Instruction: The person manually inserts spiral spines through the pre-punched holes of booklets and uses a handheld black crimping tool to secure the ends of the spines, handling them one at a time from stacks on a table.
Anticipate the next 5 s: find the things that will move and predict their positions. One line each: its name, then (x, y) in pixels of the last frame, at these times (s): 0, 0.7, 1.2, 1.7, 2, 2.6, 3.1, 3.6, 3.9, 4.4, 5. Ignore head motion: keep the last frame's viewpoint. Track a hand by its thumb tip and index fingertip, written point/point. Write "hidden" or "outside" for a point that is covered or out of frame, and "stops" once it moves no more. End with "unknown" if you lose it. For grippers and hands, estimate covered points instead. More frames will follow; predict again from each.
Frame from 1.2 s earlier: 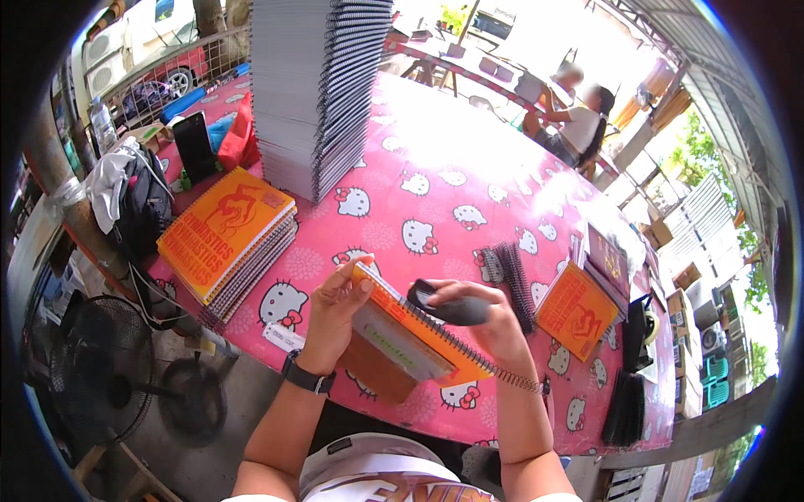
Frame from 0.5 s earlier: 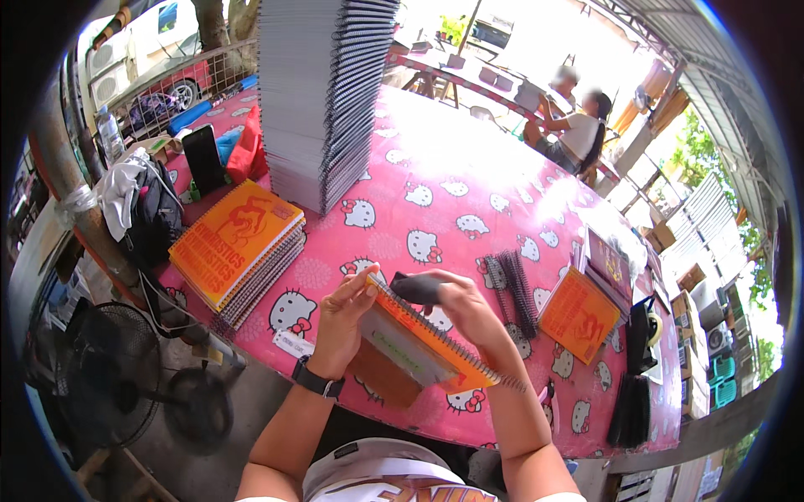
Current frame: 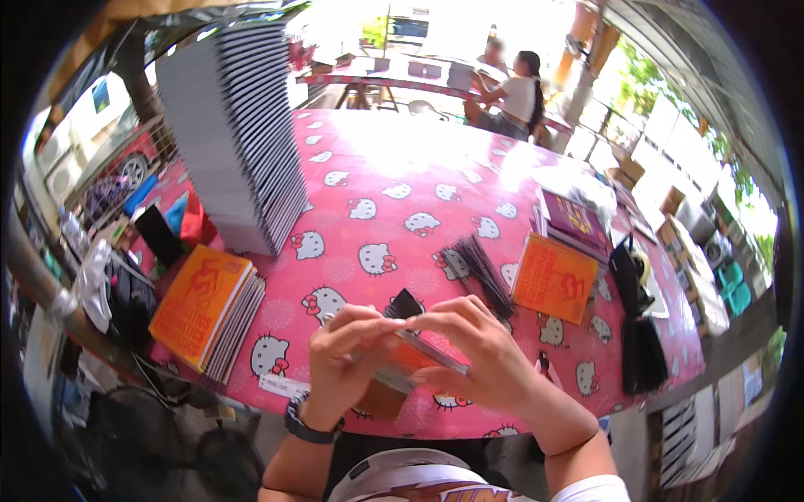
orange spiral-bound booklet: (408, 353) (425, 360) (352, 357) (178, 284) (197, 282) (202, 300) stops
orange punched booklet: (554, 279) (554, 279) (554, 279) (560, 279) (577, 286) (400, 317) (368, 346) (389, 343) (362, 334) stops
black spiral coil: hidden hidden hidden hidden hidden hidden hidden (483, 299) (492, 339) (473, 369) (461, 374)
left hand: (391, 338)/(392, 321) (426, 354)/(420, 339) (254, 333)/(252, 311) (261, 260)/(254, 247) (266, 281)/(263, 265) (329, 306)/(327, 277) (306, 303)/(310, 296) (380, 341)/(345, 293) (440, 371)/(435, 348) (422, 367)/(426, 358) (422, 370)/(430, 358)
right hand: (422, 359)/(419, 315) (429, 366)/(433, 345) (567, 284)/(572, 262) (584, 297)/(588, 294) (603, 303)/(605, 304) (448, 371)/(457, 354) (464, 290)/(473, 286) (487, 311)/(485, 290) (487, 352)/(475, 332) (462, 375)/(456, 359) (460, 377)/(450, 364)

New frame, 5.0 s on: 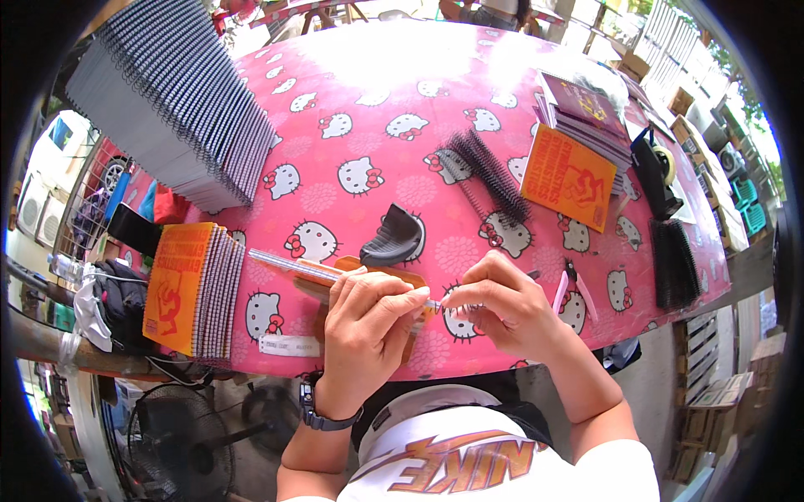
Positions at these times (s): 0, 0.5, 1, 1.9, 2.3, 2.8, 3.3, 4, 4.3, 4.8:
orange punched booklet: (329, 277) (332, 278) (340, 275) (342, 271) (353, 268) (364, 280) (359, 285) (360, 288) (357, 289) (352, 288)
black handheld tool: (393, 238) (392, 237) (403, 252) (451, 271) (457, 270) (440, 276) (411, 264) (429, 261) (406, 267) (397, 262)
black spiral coil: (467, 307) (484, 328) (466, 321) (493, 318) (482, 340) (465, 298) (436, 302) (474, 317) (446, 305) (453, 302)
left hand: (417, 308)/(423, 293) (432, 316)/(427, 305) (426, 314)/(421, 299) (427, 317)/(414, 297) (420, 314)/(406, 301) (409, 303)/(379, 291) (389, 302)/(366, 278) (389, 301)/(376, 287) (364, 297)/(342, 271) (334, 278)/(275, 233)
right hand: (468, 309)/(450, 297) (396, 253)/(399, 203) (403, 279)/(403, 228) (488, 268)/(431, 260) (495, 277)/(436, 264) (464, 275)/(431, 266) (423, 277)/(407, 257) (463, 273)/(411, 250) (414, 275)/(388, 266) (408, 259)/(384, 248)

